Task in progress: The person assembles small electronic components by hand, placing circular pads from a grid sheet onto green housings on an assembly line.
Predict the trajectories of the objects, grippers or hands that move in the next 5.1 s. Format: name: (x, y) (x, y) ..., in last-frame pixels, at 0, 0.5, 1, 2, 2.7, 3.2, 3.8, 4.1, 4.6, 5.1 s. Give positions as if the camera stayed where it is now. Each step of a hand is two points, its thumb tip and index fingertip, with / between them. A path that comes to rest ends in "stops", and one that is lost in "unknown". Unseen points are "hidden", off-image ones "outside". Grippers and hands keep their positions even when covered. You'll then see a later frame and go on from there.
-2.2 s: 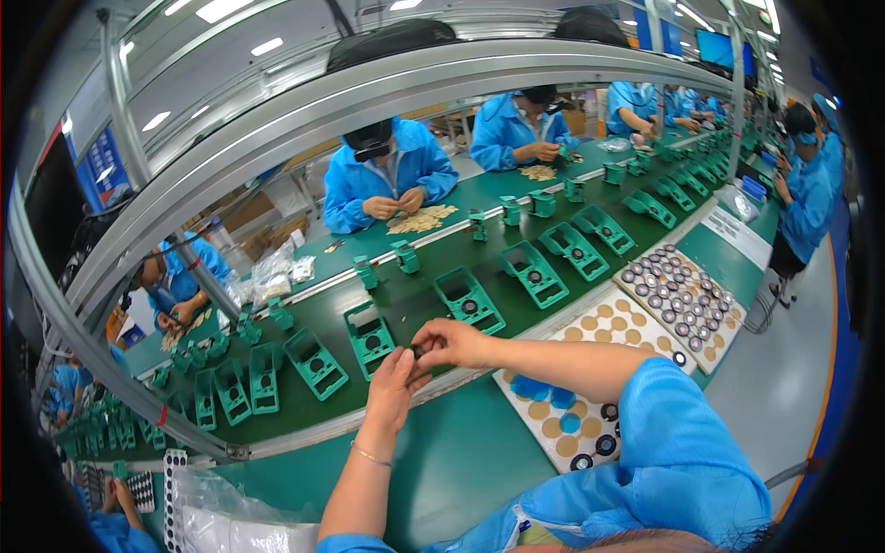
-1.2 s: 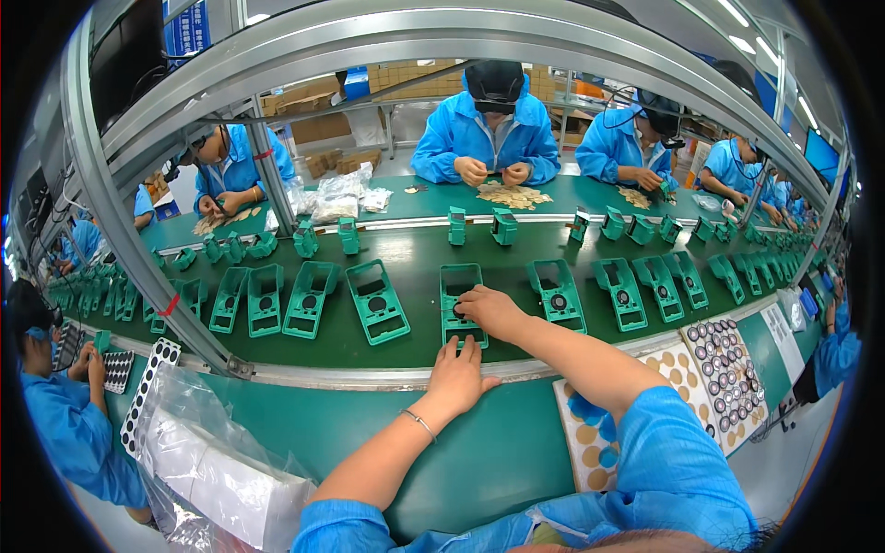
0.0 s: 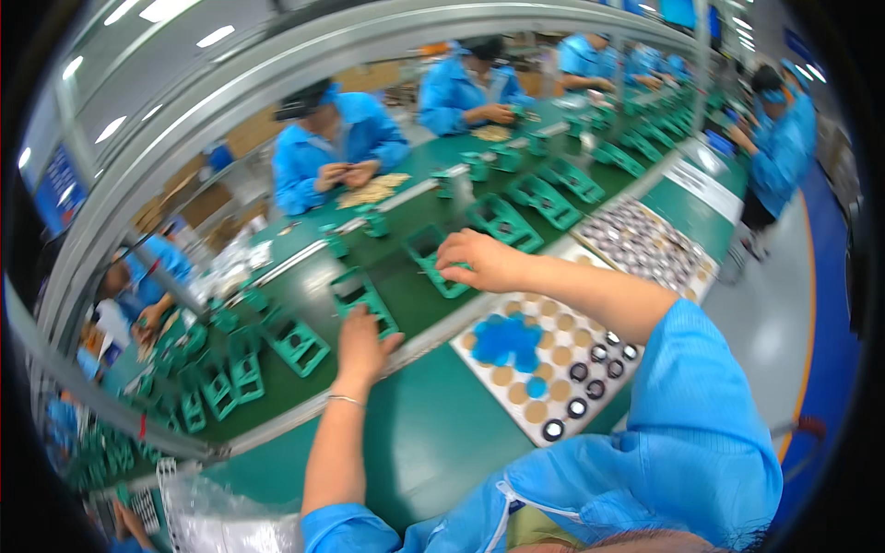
round black mini speaker: (578, 372) (578, 372) (580, 374) (529, 381) (523, 379) (541, 371) (510, 374) (434, 357) (358, 343) (350, 317)
left hand: (395, 338)/(372, 313) (387, 328)/(366, 305) (502, 367)/(500, 340) (514, 372)/(515, 374) (514, 381)/(514, 381) (498, 384)/(496, 383) (515, 391)/(498, 349) (440, 369)/(436, 337) (352, 345)/(363, 330) (381, 382)/(361, 366)
right hand: (446, 279)/(440, 270) (587, 371)/(586, 365) (589, 351)/(587, 346) (542, 381)/(536, 375) (540, 384)/(535, 376) (552, 356)/(553, 349) (515, 350)/(515, 345) (443, 357)/(430, 334) (365, 356)/(358, 334) (354, 329)/(345, 309)

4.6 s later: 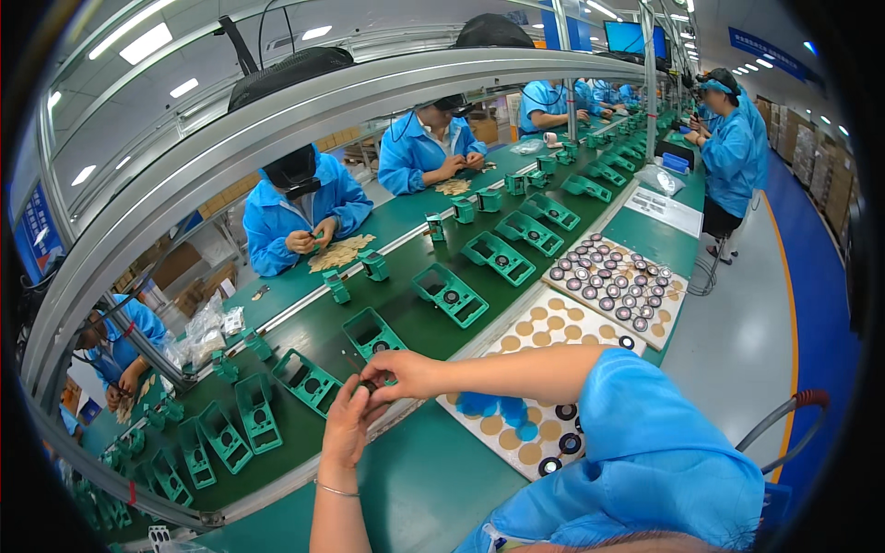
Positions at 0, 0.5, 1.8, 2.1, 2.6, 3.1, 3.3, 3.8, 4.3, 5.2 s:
round black mini speaker: (366, 388) (350, 366) (341, 379) (357, 366) stops
round black mini speaker: (566, 409) (566, 409) (566, 409) (566, 409) (566, 409) (566, 409) (566, 409) (566, 409) (566, 409) (518, 404)
left hand: (364, 390)/(368, 376) (388, 426)/(366, 412) (402, 428)/(377, 409) (402, 430)/(380, 410) (389, 399)/(361, 385) (368, 399)/(350, 392) (372, 395)/(357, 387) (504, 451)/(497, 431) (530, 442)/(521, 424) (512, 423)/(509, 414)
right hand: (375, 400)/(365, 379) (356, 377)/(345, 359) (358, 395)/(340, 385) (356, 365)/(332, 346) (521, 316)/(510, 307) (581, 377)/(578, 373) (578, 399)/(571, 394) (577, 403)/(572, 399) (579, 409)/(577, 402) (524, 407)/(526, 419)

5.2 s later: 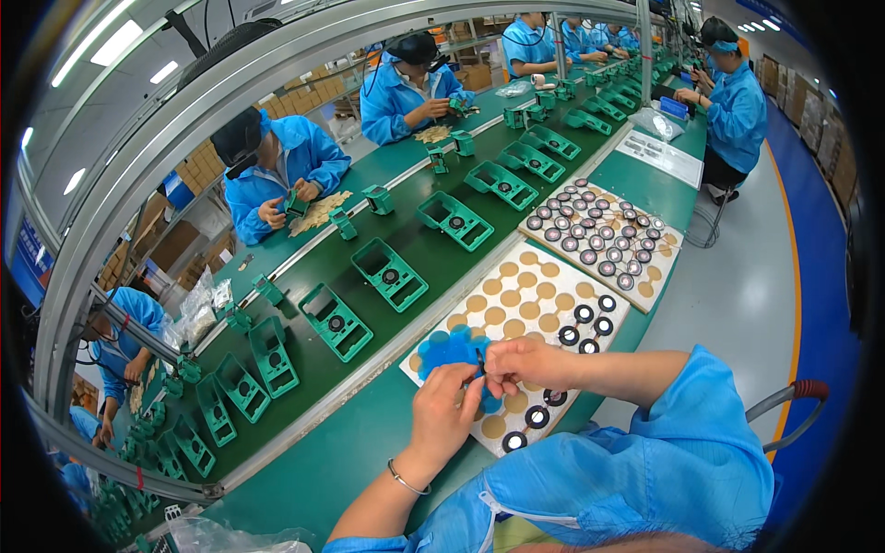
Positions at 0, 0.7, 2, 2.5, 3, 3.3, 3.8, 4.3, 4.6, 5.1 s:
round black mini speaker: (481, 362) (483, 374) (502, 360) (390, 383) (316, 341) (298, 351) (302, 355) stops
left hand: (477, 381)/(473, 371) (475, 384)/(473, 378) (437, 373)/(430, 362) (394, 386)/(385, 353) (326, 380)/(293, 367) (362, 391)/(333, 374) (365, 393)/(336, 372) stops
right hand: (489, 365)/(492, 378) (493, 386)/(501, 386) (516, 355)/(524, 366) (407, 395)/(392, 375) (328, 355)/(321, 334) (309, 355)/(300, 348) (319, 355)/(308, 355) stops

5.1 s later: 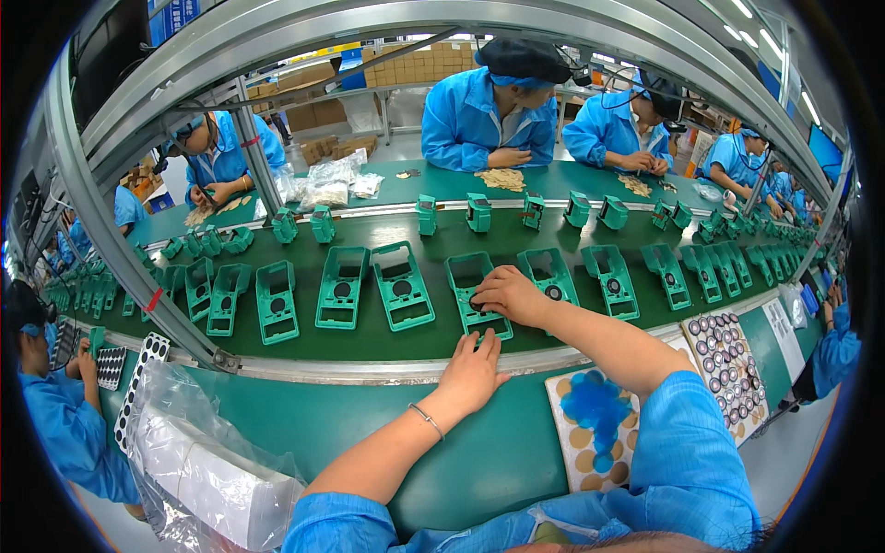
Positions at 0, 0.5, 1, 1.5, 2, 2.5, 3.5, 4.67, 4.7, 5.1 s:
round black mini speaker: (477, 301) (481, 300) (481, 300) (506, 304) (539, 309) (584, 315) stops
round black mini speaker: (643, 492) (643, 492) (643, 492) (643, 492) (643, 492) (640, 483) (633, 463) (617, 468) (617, 468) (610, 480)
left hand: (505, 375)/(495, 339) (509, 375)/(499, 340) (506, 373)/(497, 336) (498, 341)/(481, 317) (484, 328)/(476, 316) (555, 450)/(573, 430) (608, 474)/(623, 465) (601, 493)/(613, 482) (601, 494)/(613, 483) (593, 481)/(601, 475)
right hand: (485, 312)/(475, 302) (491, 310)/(479, 300) (490, 319)/(479, 298) (657, 338)/(650, 321) (616, 500)/(618, 491) (569, 500)/(572, 492) (608, 478)/(608, 476) (603, 489)/(604, 486) (603, 489)/(605, 486) (611, 501)/(610, 500)

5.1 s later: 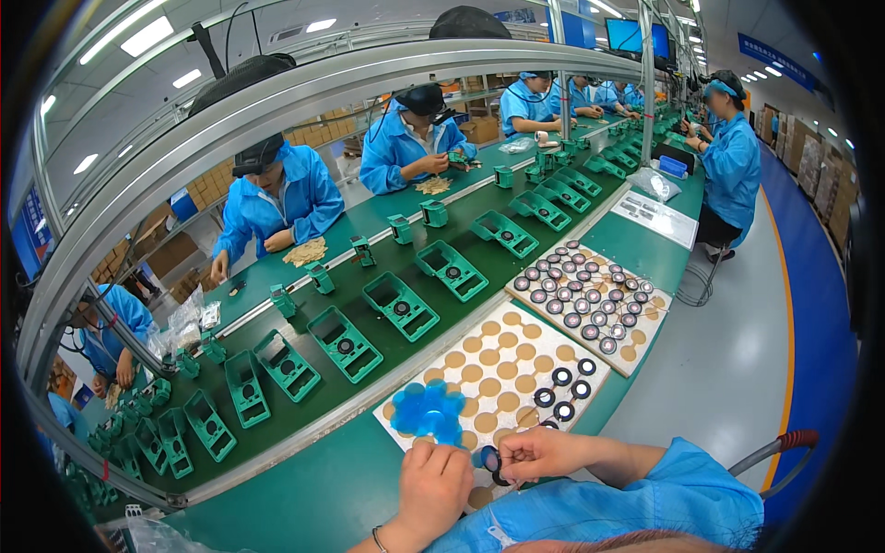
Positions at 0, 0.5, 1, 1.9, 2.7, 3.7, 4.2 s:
round black mini speaker: (491, 458) (502, 434) (487, 468) (473, 461) (449, 424) (385, 373) (368, 343)
round blue backing film: (478, 458) (472, 456) hidden hidden (457, 461) stops
left hand: (466, 467)/(466, 460) (459, 459)/(447, 458) (491, 487)/(491, 446) (463, 468)/(442, 426) (327, 419)/(302, 403) (361, 393)/(341, 369) (357, 404)/(343, 382)
right hand: (504, 474)/(507, 473) (518, 448)/(521, 450) (501, 473)/(503, 476) (481, 480)/(468, 445) (457, 446)/(445, 413) (390, 388)/(379, 366) (363, 357)/(354, 341)

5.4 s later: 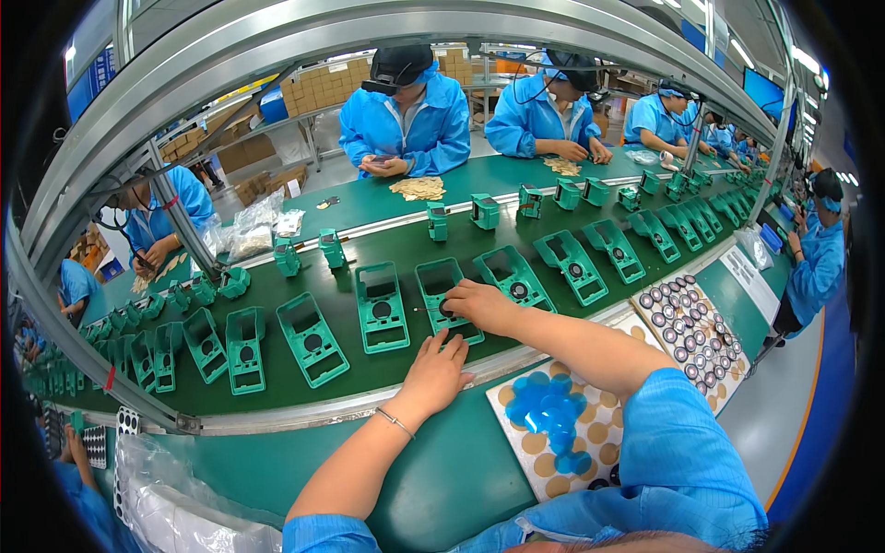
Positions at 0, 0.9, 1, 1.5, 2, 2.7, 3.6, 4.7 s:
round black mini speaker: (448, 307) (459, 305) (471, 302) stops
round black mini speaker: (597, 484) (597, 484) (597, 484) (597, 484) (597, 484) (595, 443) (591, 446) (498, 411)
left hand: (469, 376)/(463, 343) (471, 374)/(467, 338) (468, 373)/(466, 339) (471, 344)/(456, 320) (487, 339)/(487, 321) (566, 471)/(578, 452) (578, 453)/(581, 448) (493, 404)/(503, 381)
right hand: (463, 313)/(448, 308) (461, 326)/(453, 302) (464, 316)/(456, 296) (620, 375)/(613, 366) (598, 498)/(595, 488) (600, 458)/(599, 458) (586, 455)/(585, 459) (502, 428)/(493, 390)

